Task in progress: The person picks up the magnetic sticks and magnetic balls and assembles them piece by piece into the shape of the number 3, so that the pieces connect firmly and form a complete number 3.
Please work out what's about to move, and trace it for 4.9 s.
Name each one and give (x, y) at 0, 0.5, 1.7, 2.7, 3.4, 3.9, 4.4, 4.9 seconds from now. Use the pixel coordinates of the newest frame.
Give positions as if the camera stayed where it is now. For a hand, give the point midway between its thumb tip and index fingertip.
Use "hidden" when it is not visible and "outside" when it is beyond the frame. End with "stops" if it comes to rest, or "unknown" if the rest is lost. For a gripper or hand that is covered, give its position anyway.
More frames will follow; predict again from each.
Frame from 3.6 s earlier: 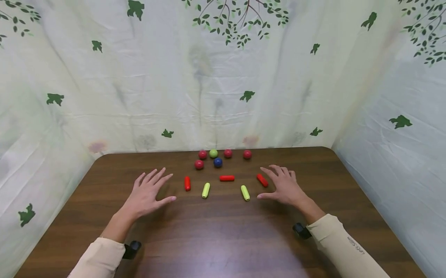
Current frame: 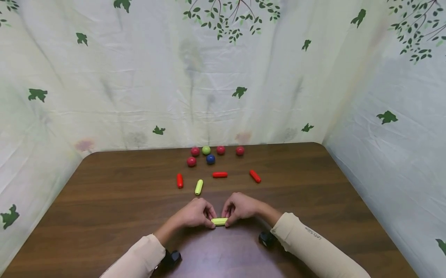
right hand: (219, 222) (217, 226) (218, 226) (218, 224) (236, 170) (236, 151) (233, 153) (235, 156)

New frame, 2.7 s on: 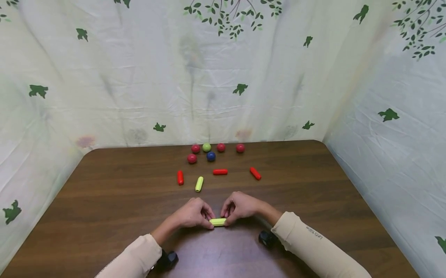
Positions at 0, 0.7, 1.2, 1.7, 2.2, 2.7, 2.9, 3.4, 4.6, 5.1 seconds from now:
red magnetic ball: (240, 148) (240, 148) (240, 148) (241, 148) (243, 152) (246, 150) (248, 153) (248, 165) (237, 214) (236, 220)
right hand: (218, 220) (236, 167) (237, 149) (234, 151) (236, 154) (237, 152) (237, 154) (239, 166) (230, 215) (228, 220)

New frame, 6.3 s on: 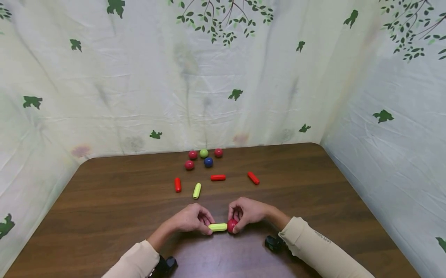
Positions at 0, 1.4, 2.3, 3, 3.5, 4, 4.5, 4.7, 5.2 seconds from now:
red magnetic ball: (190, 165) (190, 165) (190, 165) (189, 166) (189, 170) (192, 187) (192, 208) (192, 217) (196, 228)
left hand: (206, 229) (182, 170) (185, 165) (184, 166) (187, 170) (189, 188) (188, 210) (188, 217) (192, 230)

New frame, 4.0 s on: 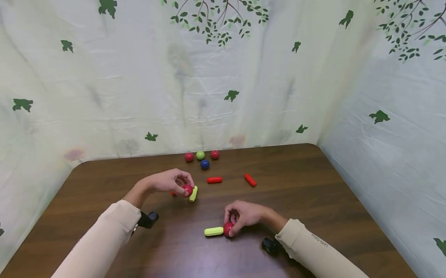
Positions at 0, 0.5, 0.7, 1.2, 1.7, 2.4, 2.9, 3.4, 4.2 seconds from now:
red magnetic ball: (187, 190) (188, 211) (188, 220) (192, 232) (197, 234) stops
left hand: (184, 191) (184, 213) (183, 221) (187, 233) (191, 235) (192, 235) (192, 236) (197, 235) (206, 232)

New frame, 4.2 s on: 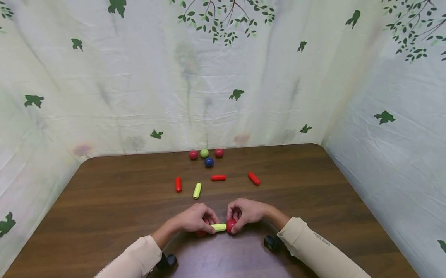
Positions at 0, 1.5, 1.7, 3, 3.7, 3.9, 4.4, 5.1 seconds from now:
red magnetic stick: (254, 179) (254, 179) (254, 179) (252, 177) (253, 177) (254, 178) (248, 186) (232, 201)
right hand: (225, 226) (226, 211) (232, 195) (242, 177) (244, 174) (245, 175) (239, 183) (223, 197)

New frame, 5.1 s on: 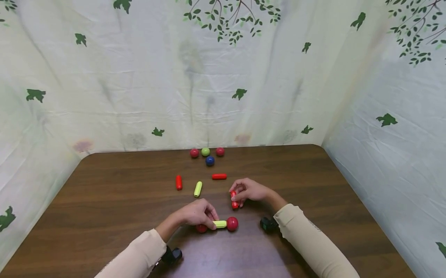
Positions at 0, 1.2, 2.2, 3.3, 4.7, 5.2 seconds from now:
blue magnetic ball: (210, 161) (210, 161) (210, 161) (210, 161) (207, 164) (220, 164)
right hand: (225, 196) (221, 204) (223, 199) (212, 163) (201, 165) (212, 163)

